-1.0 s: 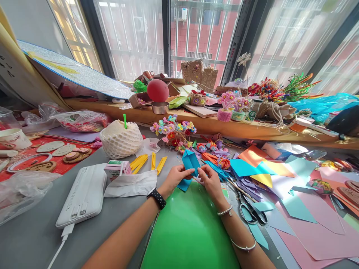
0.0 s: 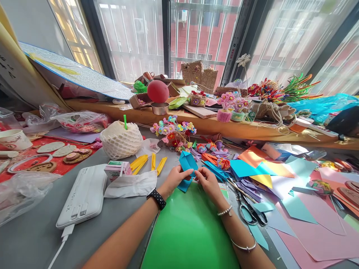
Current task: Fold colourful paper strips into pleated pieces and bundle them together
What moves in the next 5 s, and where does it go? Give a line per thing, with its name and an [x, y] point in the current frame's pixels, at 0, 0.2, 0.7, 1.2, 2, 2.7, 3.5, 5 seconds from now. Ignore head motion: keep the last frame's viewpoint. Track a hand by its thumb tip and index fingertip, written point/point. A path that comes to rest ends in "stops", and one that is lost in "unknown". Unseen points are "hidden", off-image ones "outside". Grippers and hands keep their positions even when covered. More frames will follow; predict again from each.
blue paper strip: [188, 164] [188, 163] [189, 165] [189, 165] [190, 164] [190, 168] [192, 173] [192, 172]
left hand: [194, 170]/[191, 172] [194, 170]/[191, 172] [197, 173]/[191, 179] [197, 174]/[193, 178] [181, 155]/[184, 154] [183, 167]/[182, 164] [187, 169]/[189, 167] [189, 170]/[190, 170]

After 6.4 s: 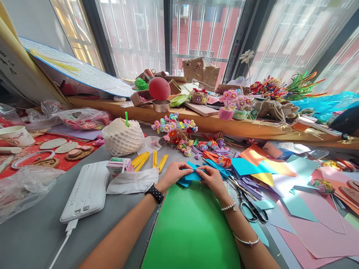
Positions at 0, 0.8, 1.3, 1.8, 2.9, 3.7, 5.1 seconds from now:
blue paper strip: [192, 173] [193, 175] [193, 173] [194, 173] [194, 173] [190, 166] [192, 169]
left hand: [194, 171]/[193, 172] [194, 171]/[192, 173] [193, 168]/[190, 173] [191, 166]/[189, 171] [194, 170]/[194, 172] [195, 169]/[193, 171] [191, 164]/[193, 166]
right hand: [197, 171]/[196, 172] [197, 171]/[198, 174] [198, 168]/[203, 175] [202, 166]/[202, 172] [200, 169]/[200, 171] [201, 167]/[201, 169] [201, 170]/[197, 167]

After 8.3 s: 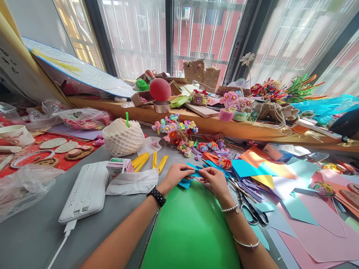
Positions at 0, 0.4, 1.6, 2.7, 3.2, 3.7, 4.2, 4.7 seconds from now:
left hand: [196, 172]/[196, 171] [193, 173]/[195, 169] [193, 172]/[194, 170] [194, 169]/[191, 167] [190, 170]/[192, 168] [191, 170]/[192, 168] [183, 158]/[185, 160] [191, 173]/[192, 167]

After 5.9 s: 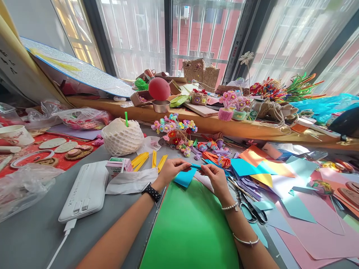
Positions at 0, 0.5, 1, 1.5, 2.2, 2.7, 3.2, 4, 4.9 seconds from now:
blue paper strip: [195, 167] [194, 166] [196, 165] [195, 165] [193, 165] [192, 168] [192, 169] [194, 167] [205, 169]
left hand: [191, 165]/[191, 166] [190, 164]/[189, 162] [189, 164]/[189, 163] [190, 164]/[189, 163] [190, 166]/[189, 165] [193, 169]/[193, 170] [192, 172]/[193, 173] [189, 167]/[189, 168] [186, 169]/[184, 159]
right hand: [202, 167]/[201, 170] [201, 167]/[203, 167] [200, 169]/[199, 164] [202, 166]/[201, 169] [203, 166]/[201, 168] [197, 171]/[197, 172] [195, 174]/[194, 175] [200, 170]/[201, 172] [213, 169]/[210, 169]

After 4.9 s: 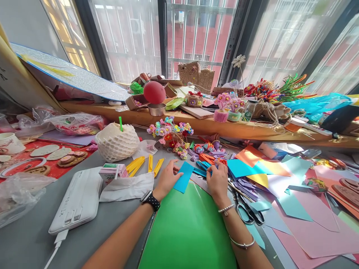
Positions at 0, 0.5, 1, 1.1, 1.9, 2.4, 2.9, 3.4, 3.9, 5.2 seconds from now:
blue paper strip: [183, 177] [187, 171] [191, 172] [190, 173] [191, 179] [193, 186] [193, 185] [194, 186] [193, 185] [188, 174]
left hand: [182, 173]/[180, 162] [185, 165]/[182, 166] [190, 170]/[189, 175] [190, 170]/[189, 175] [193, 174]/[194, 173] [196, 178]/[191, 185] [196, 178]/[191, 186] [196, 180]/[193, 186] [196, 178]/[192, 184] [189, 169]/[188, 175]
right hand: [210, 171]/[207, 172] [199, 169]/[197, 172] [197, 170]/[196, 171] [196, 171]/[195, 169] [191, 176]/[188, 170] [195, 172]/[194, 177] [195, 171]/[195, 177] [195, 171]/[195, 175] [195, 171]/[194, 175] [191, 173]/[192, 179]

